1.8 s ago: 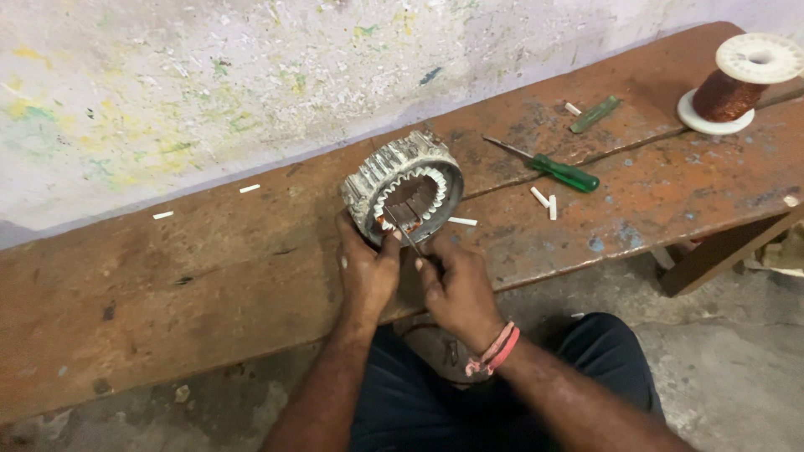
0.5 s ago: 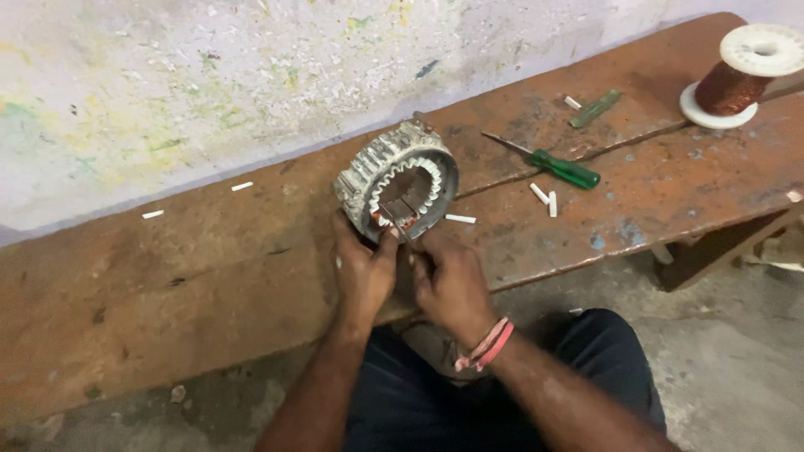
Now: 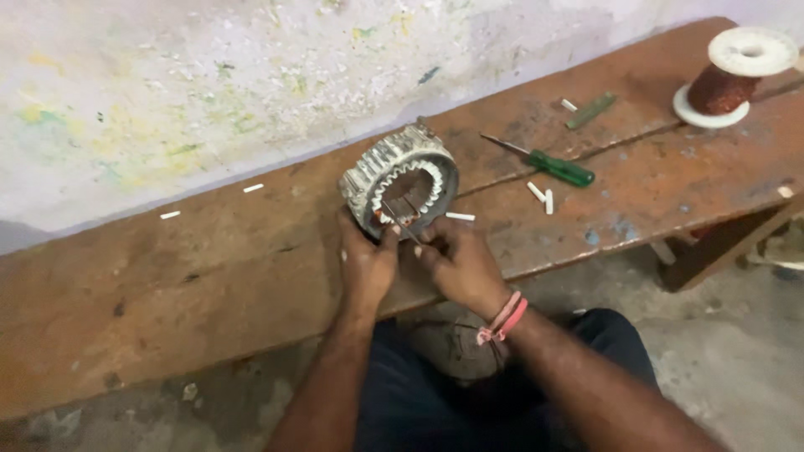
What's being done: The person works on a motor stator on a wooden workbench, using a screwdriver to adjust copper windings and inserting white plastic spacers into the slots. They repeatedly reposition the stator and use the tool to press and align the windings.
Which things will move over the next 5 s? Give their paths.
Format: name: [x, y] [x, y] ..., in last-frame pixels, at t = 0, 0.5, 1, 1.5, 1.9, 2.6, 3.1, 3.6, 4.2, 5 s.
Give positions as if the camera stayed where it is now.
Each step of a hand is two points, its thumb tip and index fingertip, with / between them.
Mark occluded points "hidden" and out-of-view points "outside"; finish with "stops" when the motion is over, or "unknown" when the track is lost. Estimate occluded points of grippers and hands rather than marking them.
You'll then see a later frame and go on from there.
olive-brown handled screwdriver: [421, 245] [420, 253] [421, 251] [427, 238] [419, 217] [414, 215] [406, 211] [411, 219] [410, 219] [449, 199]
left hand: [390, 229]/[355, 204] [366, 222]/[363, 182] [363, 233]/[365, 179] [363, 230]/[366, 177] [361, 228]/[365, 174] [363, 228]/[365, 176] [367, 228]/[365, 181] stops
right hand: [418, 253]/[422, 248] [421, 259]/[425, 249] [421, 259]/[420, 245] [427, 247]/[425, 231] [428, 242]/[422, 228] [433, 233]/[424, 225] [421, 226]/[412, 219] [423, 250]/[415, 233] [421, 247]/[411, 231] [406, 233]/[388, 216]

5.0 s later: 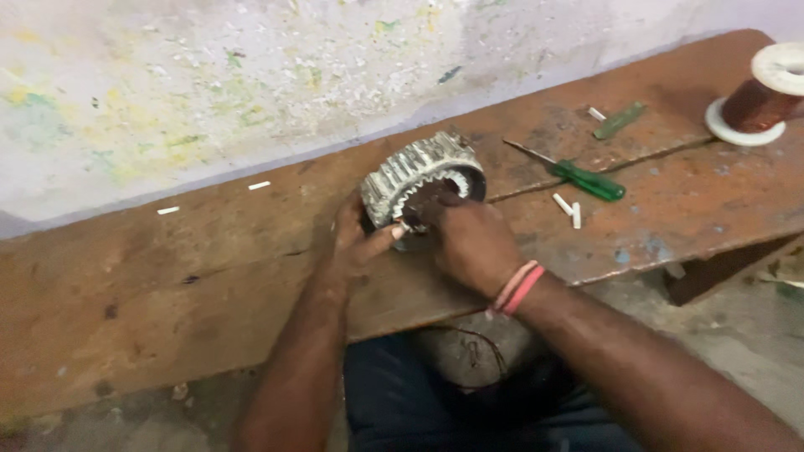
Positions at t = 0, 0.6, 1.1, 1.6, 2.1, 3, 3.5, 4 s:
olive-brown handled screwdriver: [487, 206] [514, 192] hidden hidden hidden hidden hidden [497, 199]
left hand: [395, 230]/[389, 180] [387, 228]/[391, 176] [365, 186]/[381, 188] [393, 169]/[394, 183] [392, 163]/[395, 175] [376, 169]/[377, 170] [398, 232]/[394, 190] [407, 229]/[393, 185]
right hand: [439, 239]/[421, 220] [526, 211]/[529, 193] [455, 197]/[481, 151] [453, 199]/[480, 155] [455, 199]/[483, 153] [456, 198]/[483, 152] [455, 197]/[484, 153] [500, 205]/[523, 174]

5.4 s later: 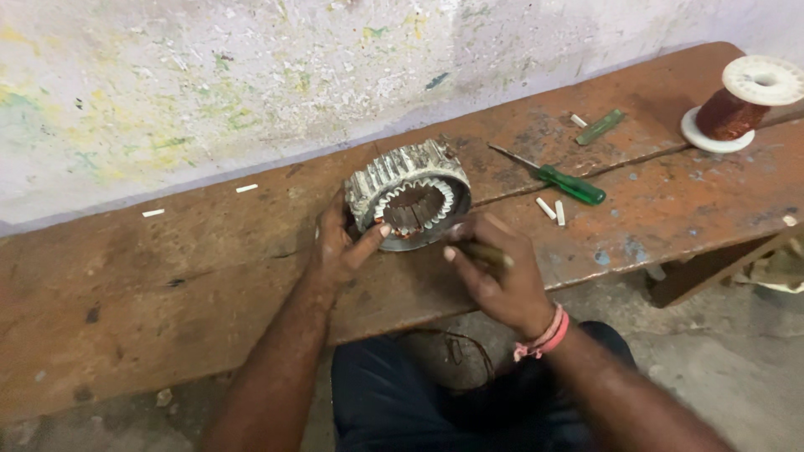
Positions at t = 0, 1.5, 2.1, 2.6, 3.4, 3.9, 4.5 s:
olive-brown handled screwdriver: [475, 250] [424, 244] [428, 235] [420, 233] [418, 244] [423, 237] [448, 226]
left hand: [383, 228]/[374, 183] [385, 229]/[375, 180] [372, 231]/[369, 185] [376, 241]/[370, 187] [379, 158]/[390, 154] [323, 165]/[322, 152] [381, 225]/[375, 186]
right hand: [449, 252]/[452, 244] [417, 245]/[406, 224] [416, 239]/[411, 222] [410, 237]/[403, 221] [414, 244]/[409, 231] [412, 239]/[409, 224] [432, 223]/[434, 214]

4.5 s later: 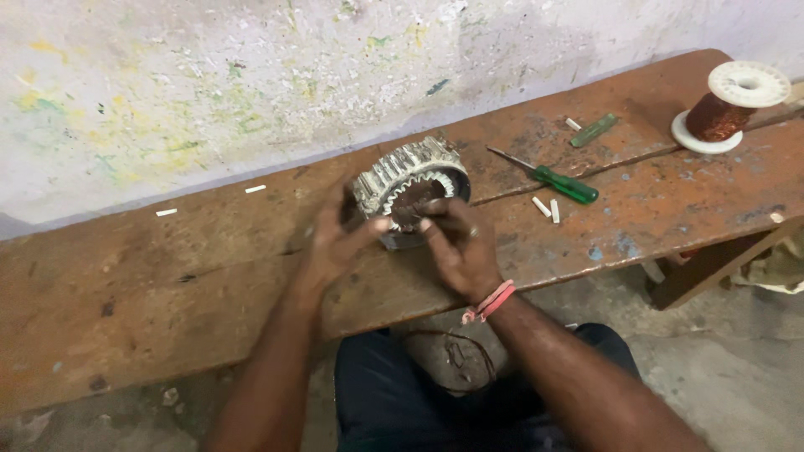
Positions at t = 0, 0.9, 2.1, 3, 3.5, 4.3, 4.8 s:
olive-brown handled screwdriver: [442, 225] [495, 200] [488, 211] stops
small bundle of copper wire: hidden [396, 227] [400, 205] [408, 236] [414, 309] hidden hidden
left hand: [379, 224]/[373, 187] [393, 241]/[391, 184] [392, 235]/[396, 196] [389, 232]/[391, 186] [394, 231]/[393, 188] [391, 230]/[389, 189] [371, 216]/[384, 185]
right hand: [427, 222]/[429, 213] [488, 211]/[503, 179] [432, 247]/[431, 226] [418, 237]/[426, 232] [425, 303]/[425, 292] [467, 405]/[461, 381] [494, 257]/[499, 233]

